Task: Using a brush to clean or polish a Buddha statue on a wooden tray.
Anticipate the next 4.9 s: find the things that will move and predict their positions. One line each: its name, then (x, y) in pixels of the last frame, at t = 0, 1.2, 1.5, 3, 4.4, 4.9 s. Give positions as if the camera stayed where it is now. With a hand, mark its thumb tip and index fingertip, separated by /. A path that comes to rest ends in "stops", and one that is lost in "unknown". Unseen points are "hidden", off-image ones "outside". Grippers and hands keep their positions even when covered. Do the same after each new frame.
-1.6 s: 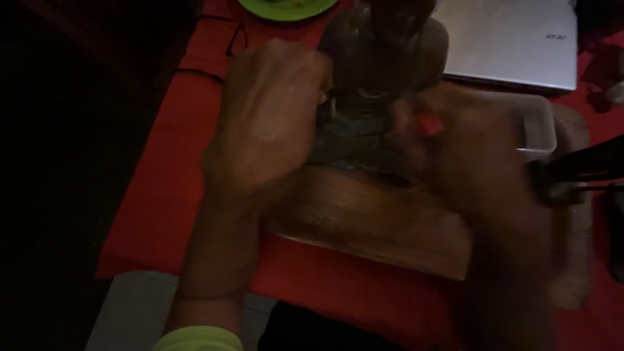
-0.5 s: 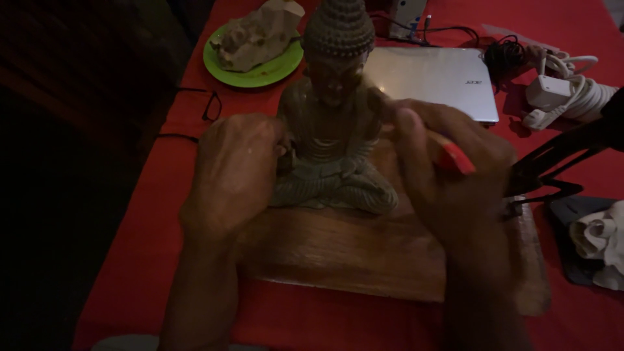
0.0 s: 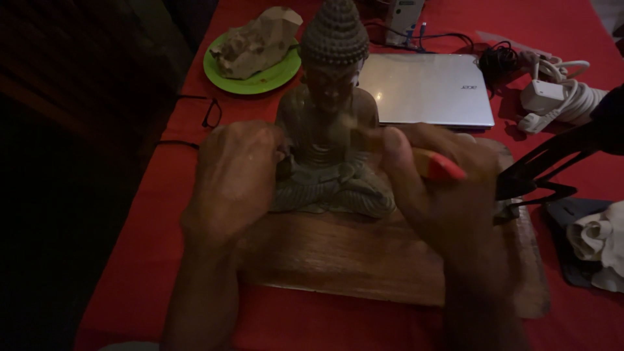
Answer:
wooden brush with red-tipped handle: (400, 149) (357, 159) (349, 150) (333, 163) (350, 160) (377, 148)
left hand: (268, 147)/(269, 154) (271, 150)/(276, 149) (270, 151)/(274, 150) (280, 153)/(277, 154) (292, 154)/(287, 153) (326, 135)/(303, 40)
right hand: (386, 132)/(376, 134) (343, 153)/(347, 149) (341, 150)/(340, 145) (322, 165)/(328, 161) (334, 159)/(344, 157) (365, 147)/(371, 143)

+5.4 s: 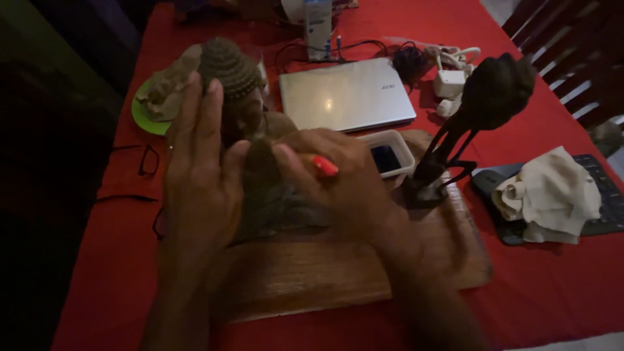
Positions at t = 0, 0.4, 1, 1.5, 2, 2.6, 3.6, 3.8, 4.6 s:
wooden brush with red-tipped handle: (294, 156) (287, 154) (322, 145) (341, 138) (316, 156) (335, 146) (331, 147) (314, 156) (316, 157)
seated Buddha statue: (255, 158) (253, 157) (261, 175) (254, 196) (242, 191) (239, 184) (246, 176) (253, 174) (255, 156)
left hand: (241, 139)/(215, 83) (256, 81)/(210, 34) (244, 147)/(191, 87) (225, 219)/(167, 166) (215, 178)/(149, 123) (223, 151)/(166, 105) (243, 108)/(202, 60) (256, 99)/(217, 51) (252, 59)/(212, 21)
right hand: (277, 156)/(281, 149) (278, 151)/(284, 141) (319, 130)/(311, 141) (339, 118)/(329, 137) (327, 132)/(309, 146) (351, 119)/(328, 132) (322, 132)/(322, 148) (304, 147)/(311, 152) (301, 144)/(310, 156)

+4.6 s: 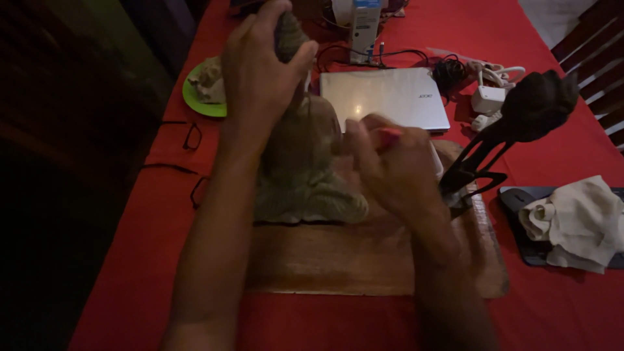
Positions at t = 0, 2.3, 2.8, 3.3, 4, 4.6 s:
wooden brush with red-tipped handle: (359, 143) (351, 133) (367, 127) (394, 122) (371, 135) (315, 166)
seated Buddha statue: (300, 137) (299, 126) (294, 136) (299, 148) (270, 141) (270, 141)
left hand: (313, 46)/(284, 6) (282, 53)/(271, 61) (301, 74)/(284, 81) (330, 84)/(304, 69) (296, 128)/(269, 88) (315, 188)/(306, 174)
right hand: (348, 129)/(353, 143) (342, 118)/(344, 130) (363, 99)/(360, 116) (387, 107)/(383, 116) (376, 130)/(368, 121) (330, 153)/(325, 128)

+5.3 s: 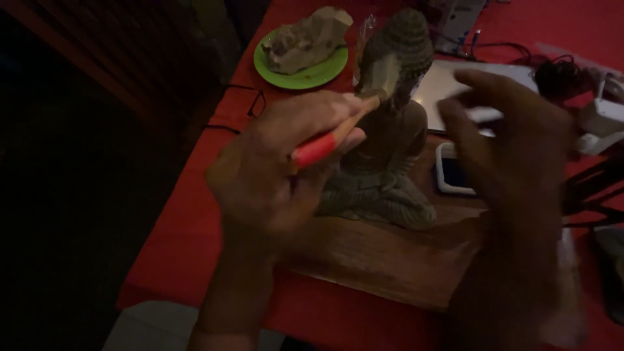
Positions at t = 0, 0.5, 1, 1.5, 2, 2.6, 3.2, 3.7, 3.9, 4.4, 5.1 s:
wooden brush with red-tipped handle: (346, 119) (352, 135) (314, 112) (319, 104) (344, 115) (335, 115) (328, 110) (325, 112) (346, 129) (341, 115) (330, 114)
seated Buddha statue: (382, 135) (376, 130) (373, 130) (369, 130) (371, 134) (369, 135) (364, 137) (368, 136) stops
left hand: (361, 143)/(341, 110) (370, 145)/(356, 118) (328, 116)/(313, 89) (340, 108)/(333, 104) (350, 116)/(352, 104) (341, 109)/(342, 94) (319, 100)/(326, 93) (328, 102)/(330, 96) (340, 136)/(346, 126) (347, 107)/(345, 105) (330, 120)/(334, 114)
right hand: (439, 109)/(460, 70) (410, 111)/(415, 89) (409, 113)/(419, 91) (409, 115)/(420, 92) stops

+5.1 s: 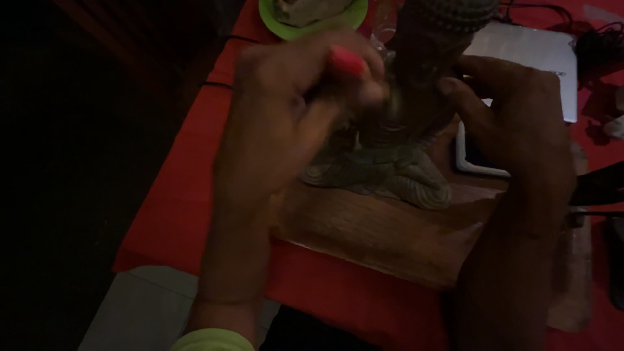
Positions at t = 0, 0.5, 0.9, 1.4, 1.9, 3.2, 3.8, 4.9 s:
wooden brush with red-tipped handle: (368, 78) (382, 111) (396, 93) (401, 120) (436, 130) (385, 94) (478, 125) (544, 96)
seated Buddha statue: (406, 107) (407, 110) (411, 114) (414, 109) (402, 105) (407, 111) (415, 113) (419, 117)
left hand: (366, 86)/(374, 78) (383, 109)/(393, 98) (408, 90)/(400, 84) (392, 118)/(399, 114) (443, 126)/(456, 111) (398, 97)/(379, 88) (470, 141)/(486, 88) (388, 85)/(439, 42)
right hand: (445, 89)/(463, 62) (444, 88)/(462, 63) (444, 86)/(461, 60) (441, 85)/(454, 56) (443, 85)/(456, 59) (441, 89)/(455, 61) (452, 132)/(467, 102) (553, 70)/(527, 78)

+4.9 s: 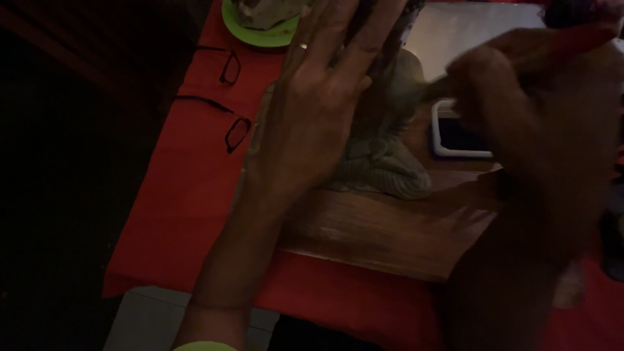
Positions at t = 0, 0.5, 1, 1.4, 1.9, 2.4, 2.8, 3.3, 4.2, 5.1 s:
wooden brush with red-tipped handle: (497, 70) (513, 43) (476, 77) (423, 103) (439, 102) (439, 114) (416, 123) (415, 128) (432, 117) (432, 126)
seated Buddha statue: (375, 105) (376, 102) (382, 100) (376, 90) (379, 99) (377, 95) (380, 90) (382, 87) (386, 83) (383, 80)
left hand: (344, 75)/(381, 27) (344, 70)/(386, 25) (326, 67)/(399, 11) (350, 58)/outside (358, 67)/outside (363, 66)/outside (347, 66)/outside (341, 67)/outside (375, 68)/outside (389, 75)/outside
right hand: (499, 43)/(480, 53) (532, 33)/(505, 36) (464, 55)/(453, 70) (423, 91)/(429, 92) (423, 103)/(429, 97) (431, 109)/(423, 92) (402, 123)/(400, 106) (394, 126)/(383, 105) (419, 120)/(419, 100) (398, 126)/(391, 98)

